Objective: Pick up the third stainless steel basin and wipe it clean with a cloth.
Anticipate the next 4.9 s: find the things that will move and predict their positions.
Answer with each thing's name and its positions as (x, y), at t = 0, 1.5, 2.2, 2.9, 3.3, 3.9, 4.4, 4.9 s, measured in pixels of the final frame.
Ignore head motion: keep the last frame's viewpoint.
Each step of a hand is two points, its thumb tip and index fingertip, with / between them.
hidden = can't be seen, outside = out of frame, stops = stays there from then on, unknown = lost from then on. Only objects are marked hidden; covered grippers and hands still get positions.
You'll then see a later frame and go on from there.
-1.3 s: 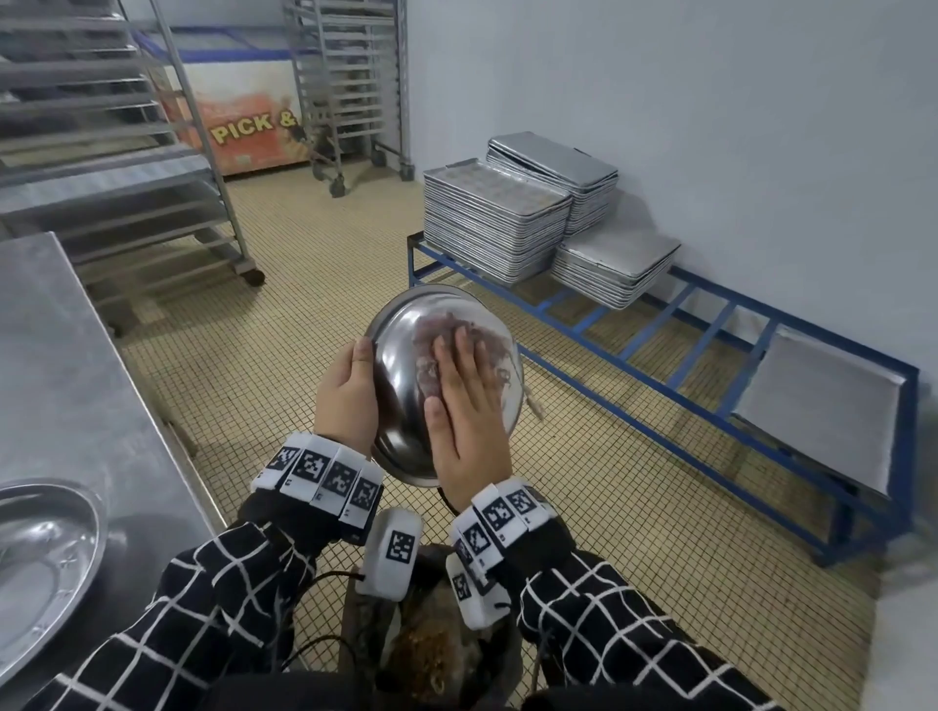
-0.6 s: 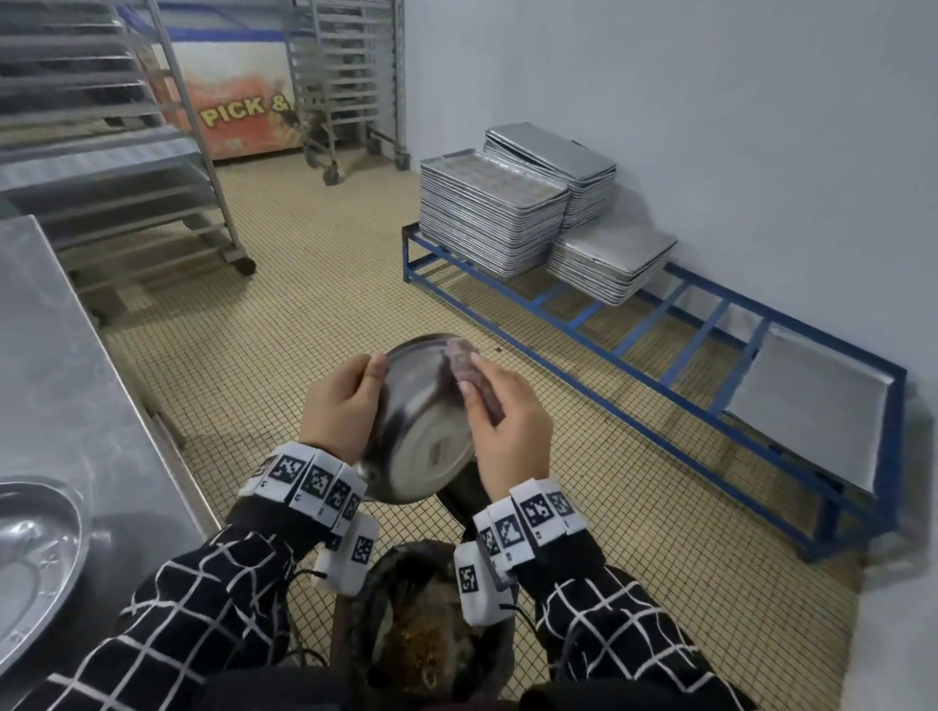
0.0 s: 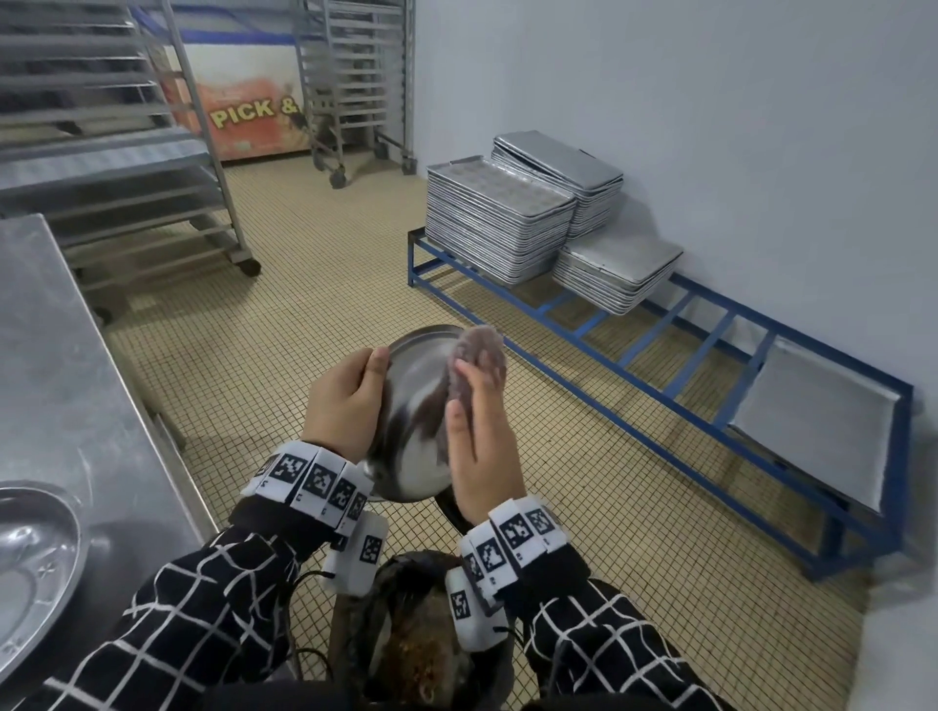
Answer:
stainless steel basin with embossed bottom: (427, 412) (416, 442) (427, 434) (442, 455) (419, 450) (406, 436) (434, 428) (440, 471)
pinkish-gray cloth: (476, 359) (453, 364) (484, 360) (483, 378) (448, 367) (444, 364) (460, 372) (475, 380)
left hand: (384, 348)/(389, 382) (387, 367)/(397, 397) (394, 374)/(388, 410) (403, 394)/(413, 389) (391, 372)/(409, 399) (384, 357)/(403, 383) (359, 359)/(385, 379) (401, 384)/(415, 399)
right hand: (450, 400)/(454, 362) (425, 405)/(430, 375) (482, 382)/(485, 360) (480, 378)/(472, 379) (419, 406)/(428, 381) (414, 407)/(424, 363) (531, 395)/(514, 391) (466, 385)/(468, 388)

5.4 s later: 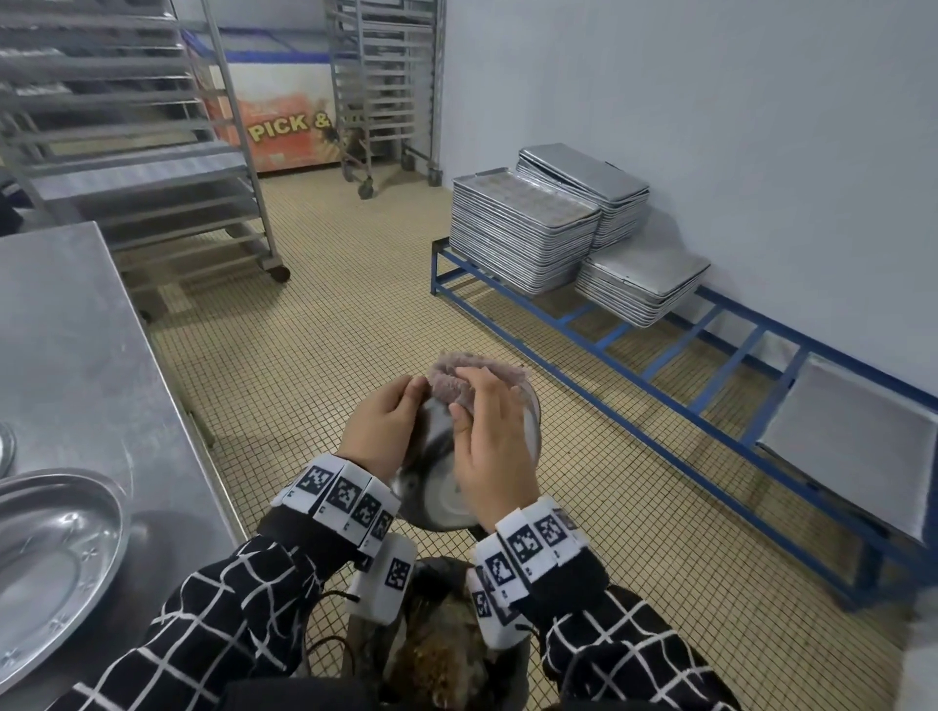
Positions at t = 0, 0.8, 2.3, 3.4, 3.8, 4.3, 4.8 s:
stainless steel basin with embossed bottom: (444, 452) (443, 435) (455, 436) (472, 425) (451, 411) (398, 436) (204, 550)
pinkish-gray cloth: (469, 374) (491, 356) (525, 363) hidden hidden (462, 566) (305, 611)
left hand: (422, 375)/(435, 399) (423, 363)/(435, 396) (407, 374)/(427, 390) (416, 395)/(420, 429) (368, 407)/(365, 373) (269, 460)/(279, 430) outside
right hand: (454, 406)/(455, 381) (476, 400)/(485, 354) (513, 390)/(516, 367) (533, 416)/(514, 411) (511, 458)/(504, 430) (452, 475)/(462, 462) (234, 653)/(248, 579)

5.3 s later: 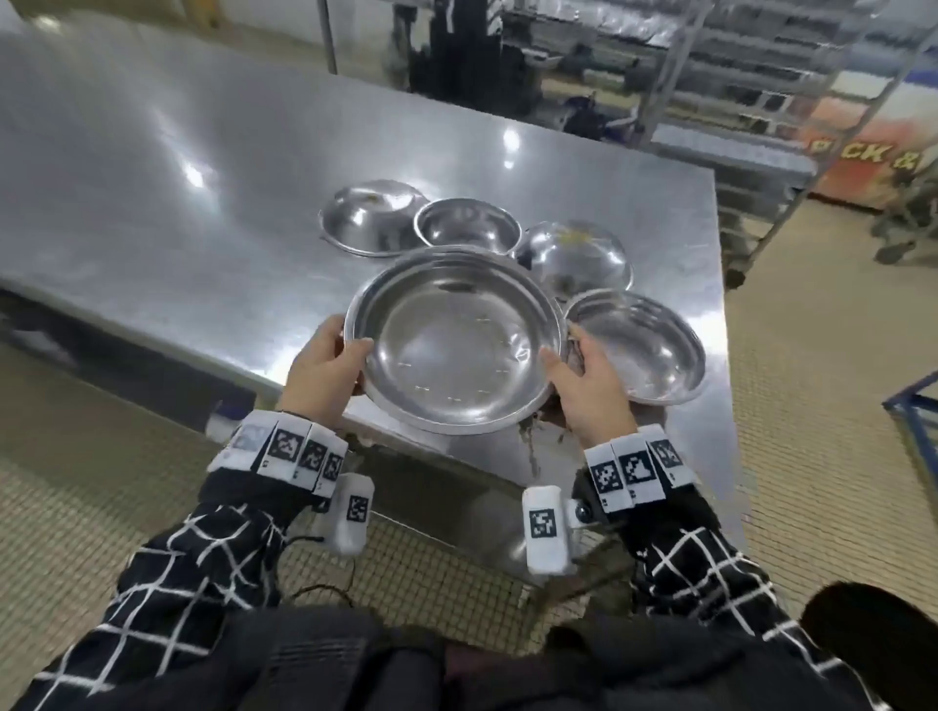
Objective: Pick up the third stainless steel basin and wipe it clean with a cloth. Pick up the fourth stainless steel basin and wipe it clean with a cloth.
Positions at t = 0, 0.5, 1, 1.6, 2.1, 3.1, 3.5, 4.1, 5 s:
stainless steel basin with embossed bottom: (456, 340) (314, 310) (317, 314) (319, 322) (313, 341) (313, 341) (313, 341) (313, 341) hidden
plain stainless steel basin: (374, 217) (374, 217) (374, 217) (374, 217) (374, 217) (358, 217) (335, 184) (399, 157) outside
pinkish-gray cloth: (545, 418) hidden hidden (392, 218) (414, 161) (394, 178) (384, 150) (479, 105) outside
left hand: (366, 340)/(376, 325) (215, 289)/(212, 276) (222, 293)/(218, 280) (269, 220)/(264, 215) (330, 202)/(311, 207) (325, 188)/(297, 207) (292, 147)/(283, 163) (339, 92)/(343, 138) (932, 380)/(869, 406)
right hand: (539, 346)/(546, 322) (353, 302)/(370, 280) (344, 289)/(355, 274) (385, 197)/(397, 183) (411, 165)/(415, 172) (391, 177)/(396, 191) (380, 147)/(383, 147) (480, 109)/(485, 119) outside

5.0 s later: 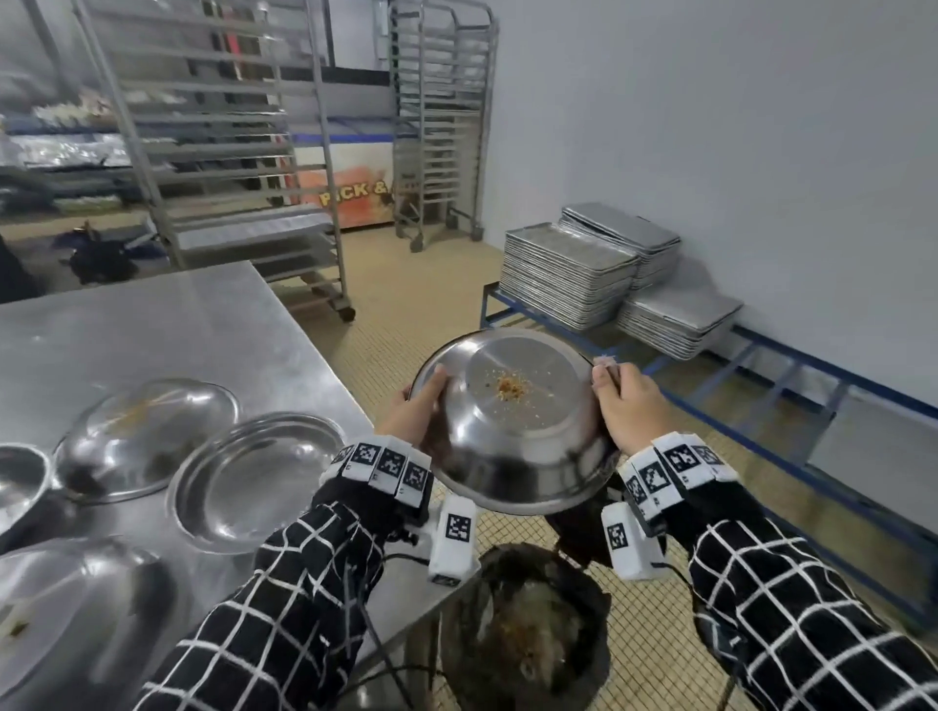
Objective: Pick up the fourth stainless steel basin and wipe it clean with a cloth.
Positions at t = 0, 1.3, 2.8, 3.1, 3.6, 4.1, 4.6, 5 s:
plain stainless steel basin: (514, 419) (509, 383) (556, 351) (549, 357) (550, 364) (553, 380) (547, 395) (552, 395)
pinkish-gray cloth: (605, 368) (552, 403) (607, 350) (576, 348) (595, 364) (611, 362) (564, 340) (587, 349)
left hand: (442, 369)/(435, 402) (470, 359)/(481, 368) (507, 320)/(524, 327) (508, 328)/(524, 340) (504, 329)/(520, 339) (510, 336)/(525, 349) (526, 340)/(537, 352) (523, 341)/(528, 361)
right hand: (601, 369)/(611, 380) (562, 409)/(552, 397) (602, 361)/(618, 334) (558, 369)/(567, 336) (580, 387)/(594, 354) (611, 363)/(604, 362) (551, 359)/(542, 345) (585, 357)/(582, 347)

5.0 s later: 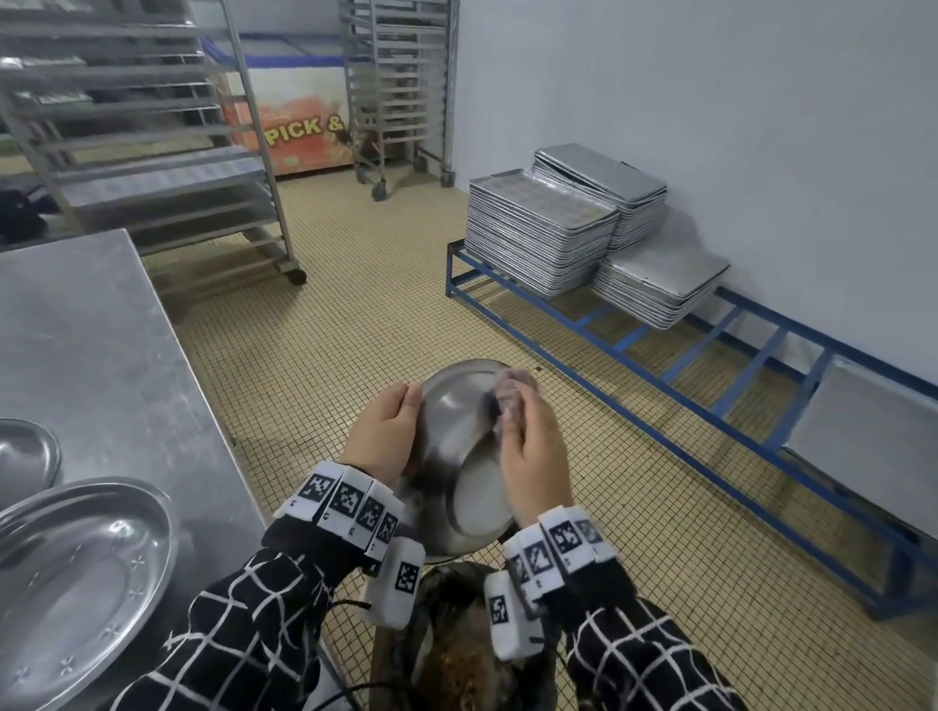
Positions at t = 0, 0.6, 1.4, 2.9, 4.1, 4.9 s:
plain stainless steel basin: (460, 457) (484, 450) (479, 454) (499, 446) (496, 428) (501, 436)
pinkish-gray cloth: (511, 390) (586, 428) (515, 379) (600, 403) (571, 388) (604, 419)
left hand: (417, 383)/(426, 410) (427, 379)/(428, 412) (451, 385)/(454, 412) (428, 390)/(430, 386) (442, 364)/(446, 402) (419, 378)/(433, 388)
right hand: (505, 406)/(506, 384) (587, 422)/(574, 416) (493, 411)/(494, 386) (593, 398)/(581, 398) (546, 411)/(558, 374) (608, 409)/(595, 404)

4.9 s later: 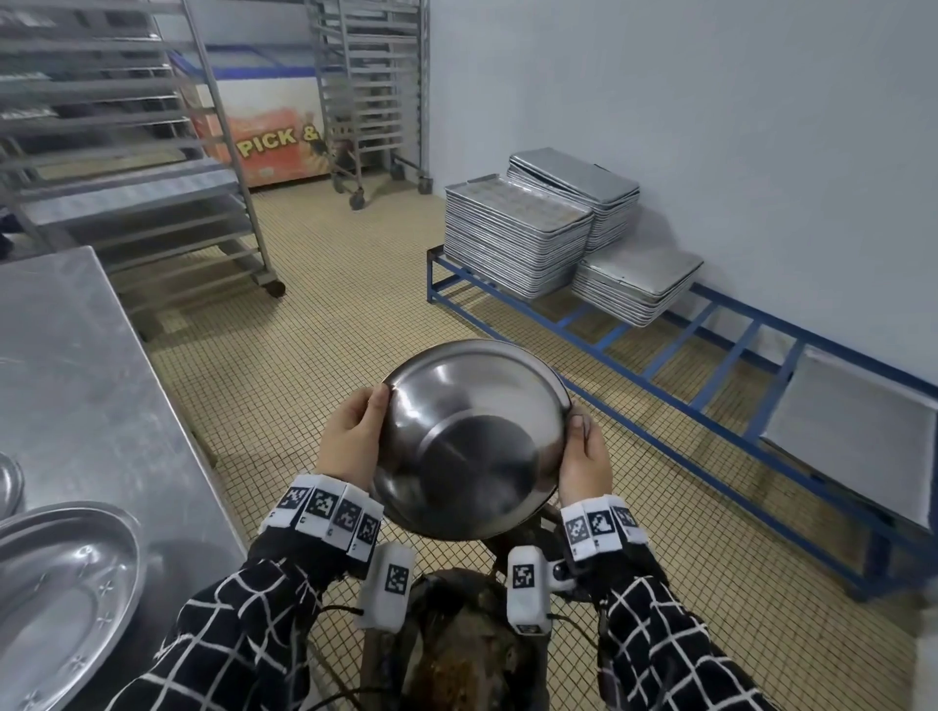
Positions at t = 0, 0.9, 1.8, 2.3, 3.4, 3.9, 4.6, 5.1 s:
plain stainless steel basin: (472, 440) (465, 452) (466, 435) (467, 456) (463, 434) (466, 440) (476, 470) (460, 453)
pinkish-gray cloth: (575, 418) (511, 375) (555, 378) (567, 400) (546, 406) (546, 379) (526, 381) (507, 379)
left hand: (387, 386)/(402, 395) (416, 388)/(433, 410) (400, 379)/(422, 395) (387, 400)/(401, 398) (394, 379)/(409, 403) (404, 385)/(417, 410) (425, 410)/(431, 409) (414, 404)/(427, 430)
right hand: (577, 408)/(565, 403) (490, 404)/(490, 378) (554, 393)/(552, 379) (558, 397)/(551, 404) (537, 414)/(538, 393) (543, 388)/(540, 370) (522, 382)/(513, 387) (477, 420)/(481, 387)

